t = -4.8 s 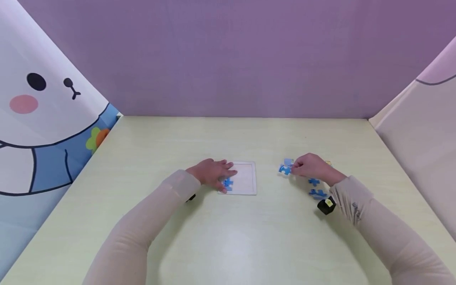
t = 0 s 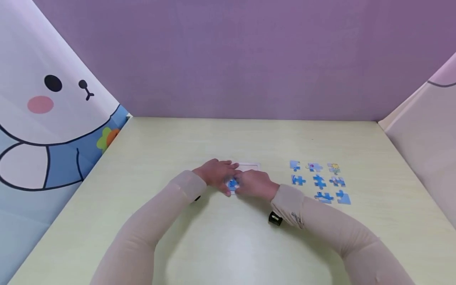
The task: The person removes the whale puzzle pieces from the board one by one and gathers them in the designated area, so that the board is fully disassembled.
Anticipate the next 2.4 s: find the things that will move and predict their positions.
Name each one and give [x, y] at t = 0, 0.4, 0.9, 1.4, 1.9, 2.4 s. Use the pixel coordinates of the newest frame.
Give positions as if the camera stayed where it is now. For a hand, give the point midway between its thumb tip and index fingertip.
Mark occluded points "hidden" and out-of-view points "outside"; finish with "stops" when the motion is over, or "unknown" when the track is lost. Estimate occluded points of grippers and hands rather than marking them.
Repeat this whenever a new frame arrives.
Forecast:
blue whale puzzle corner piece: hidden [232, 184] [233, 184] [236, 185] [249, 186] [257, 192]

